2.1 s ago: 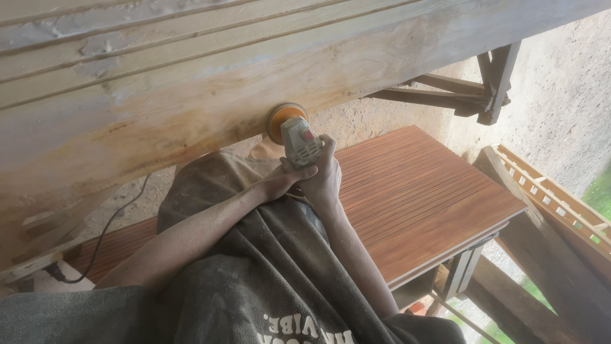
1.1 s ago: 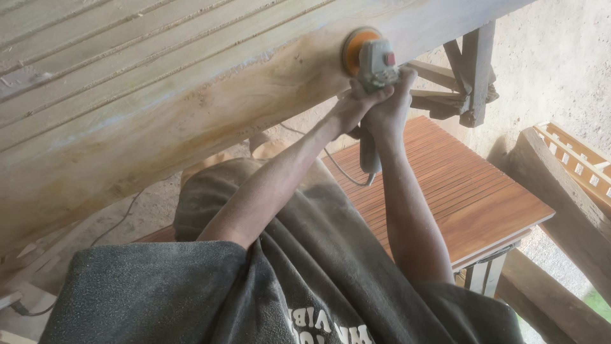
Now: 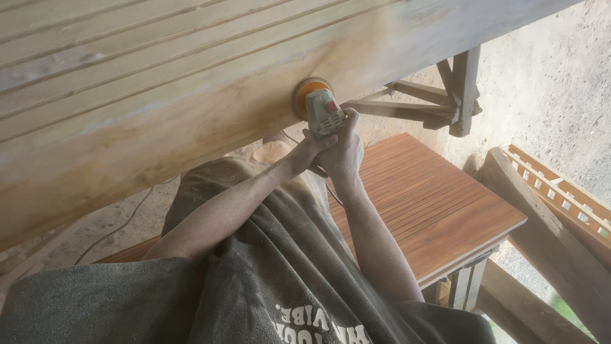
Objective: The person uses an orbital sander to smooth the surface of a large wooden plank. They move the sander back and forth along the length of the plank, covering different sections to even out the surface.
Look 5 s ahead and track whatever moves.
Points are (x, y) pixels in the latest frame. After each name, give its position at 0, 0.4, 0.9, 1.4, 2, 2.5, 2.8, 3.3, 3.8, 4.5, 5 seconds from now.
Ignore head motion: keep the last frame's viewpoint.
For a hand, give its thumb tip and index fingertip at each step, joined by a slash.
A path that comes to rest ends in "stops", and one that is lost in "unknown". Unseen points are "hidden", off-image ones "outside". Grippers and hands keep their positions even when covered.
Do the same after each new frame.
gray power sander with orange disc: (323, 112) (377, 86) (273, 126) (281, 108) (407, 72) (398, 73) (304, 111) (155, 144) (94, 172) (271, 111) (240, 104)
left hand: (334, 139)/(337, 139) (389, 110)/(380, 110) (286, 152)/(291, 140) (300, 135)/(305, 117) (422, 94)/(413, 90) (414, 92)/(403, 98) (315, 133)/(322, 141) (181, 163)/(204, 147) (124, 184)/(149, 165) (285, 134)/(293, 130) (252, 128)/(261, 116)
right hand: (304, 134)/(342, 113) (358, 102)/(396, 86) (277, 146)/(299, 118) (283, 130)/(307, 92) (389, 85)/(426, 74) (379, 87)/(413, 83) (284, 144)/(322, 114) (137, 178)/(159, 135) (80, 202)/(84, 152) (258, 132)/(288, 109) (221, 129)/(257, 103)

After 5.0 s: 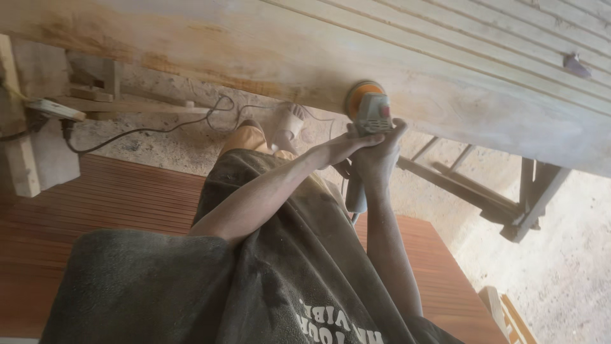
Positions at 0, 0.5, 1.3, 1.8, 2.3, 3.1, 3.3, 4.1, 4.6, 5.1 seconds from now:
gray power sander with orange disc: (373, 114) (245, 76) (74, 39) (216, 82) (343, 107) (219, 70) (140, 46) (290, 98) (328, 85) (80, 32)
left hand: (379, 136)/(370, 131) (253, 104)/(270, 114) (90, 68)/(144, 78) (215, 109)/(247, 118) (345, 131)/(345, 131) (218, 101)/(245, 116) (142, 75)/(185, 90) (289, 126)/(301, 133) (326, 109)/(332, 120) (84, 62)/(145, 73)
right hand: (350, 124)/(390, 119) (219, 105)/(267, 74) (56, 70)/(94, 28) (187, 98)/(227, 87) (324, 112)/(358, 115) (185, 89)/(231, 79) (103, 68)/(152, 52) (260, 107)/(298, 104) (302, 90)/(341, 95) (49, 59)/(80, 28)

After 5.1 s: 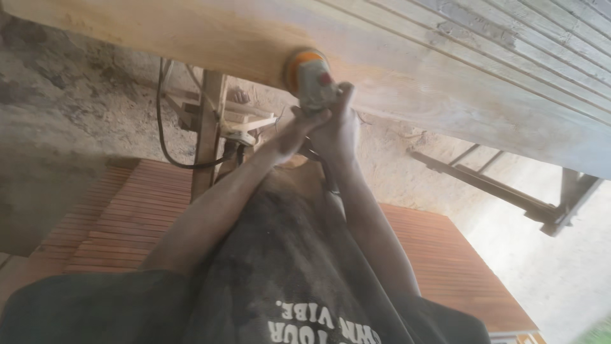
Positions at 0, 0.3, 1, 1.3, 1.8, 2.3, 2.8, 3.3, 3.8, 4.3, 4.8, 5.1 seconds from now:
gray power sander with orange disc: (316, 85) (234, 66) (401, 111) (436, 118) (284, 47) outside (175, 39) (347, 90) (370, 91) (153, 1) outside (138, 31)
left hand: (326, 111)/(327, 110) (252, 97)/(273, 101) (406, 141)/(404, 140) (434, 146)/(416, 147) (297, 77)/(308, 86) (116, 6)/(168, 23) (201, 75)/(222, 83) (352, 118)/(355, 119) (374, 118)/(360, 125) (159, 21)/(201, 37) outside/(85, 2) (156, 61)/(194, 66)
right hand: (294, 108)/(335, 87) (219, 100)/(260, 66) (377, 126)/(422, 115) (412, 123)/(447, 124) (257, 71)/(303, 47) (95, 15)/outside (160, 61)/(177, 17) (323, 106)/(359, 98) (342, 91)/(383, 95) (132, 33)/outside (44, 3)/outside (117, 57)/(151, 15)

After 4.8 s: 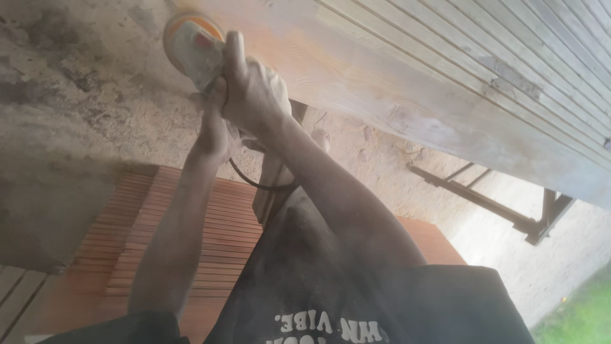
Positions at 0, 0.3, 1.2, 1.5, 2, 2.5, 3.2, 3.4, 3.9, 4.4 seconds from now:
gray power sander with orange disc: (201, 55) (305, 114) (404, 159) (444, 183) (384, 133) (201, 24) (321, 70) (373, 82) (445, 131) (475, 151)
left hand: (224, 80)/(251, 74) (318, 143)/(324, 136) (408, 186)/(406, 180) (446, 207)/(425, 201) (388, 160)/(379, 158) (212, 42)/(240, 45) (335, 97)/(338, 98) (379, 110)/(371, 110) (453, 152)/(425, 153) (485, 171)/(454, 167)
right hand: (227, 77)/(239, 50) (292, 138)/(331, 112) (387, 174)/(428, 164) (432, 190)/(458, 192) (372, 155)/(410, 139) (221, 44)/(232, 8) (309, 94)/(358, 67) (351, 103)/(399, 88) (426, 142)/(464, 142) (463, 160)/(489, 161)

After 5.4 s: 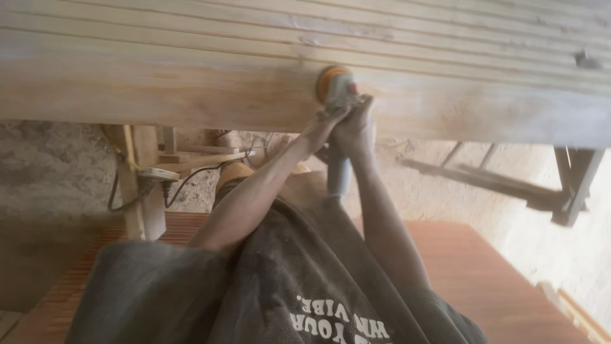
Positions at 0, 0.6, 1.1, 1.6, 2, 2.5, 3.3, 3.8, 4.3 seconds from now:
gray power sander with orange disc: (342, 94) (88, 74) outside (61, 29) (115, 40) outside (238, 76) (335, 94) (378, 108)
left hand: (344, 111)/(345, 122) (83, 91)/(136, 97) outside (59, 47)/(127, 65) (120, 61)/(164, 75) outside/(54, 55) (241, 91)/(268, 97) (341, 110)/(345, 119) (387, 124)/(387, 129)
right hand: (320, 113)/(356, 101) (88, 99)/(103, 70) outside (58, 57)/(71, 22) (90, 68)/(129, 44) (11, 64)/(12, 31) (218, 102)/(257, 75) (316, 115)/(358, 93) (358, 126)/(398, 111)

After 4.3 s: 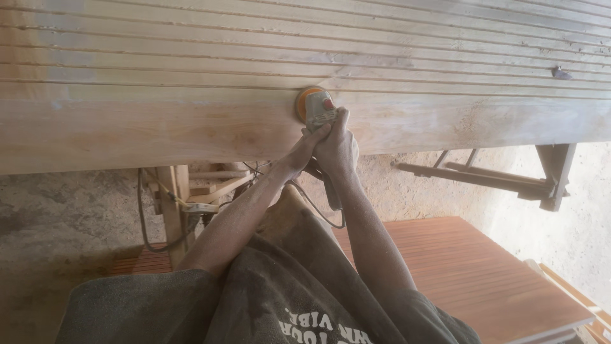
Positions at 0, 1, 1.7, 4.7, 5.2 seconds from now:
gray power sander with orange disc: (320, 111) (285, 119) (298, 114) (320, 123) (334, 122)
left hand: (327, 124)/(335, 129) (291, 132)/(304, 128) (306, 129)/(318, 131) unknown
right hand: (304, 129)/(338, 112) (267, 136)/(302, 123) (286, 133)/(316, 114) (297, 129)/(339, 118) (311, 125)/(355, 121)

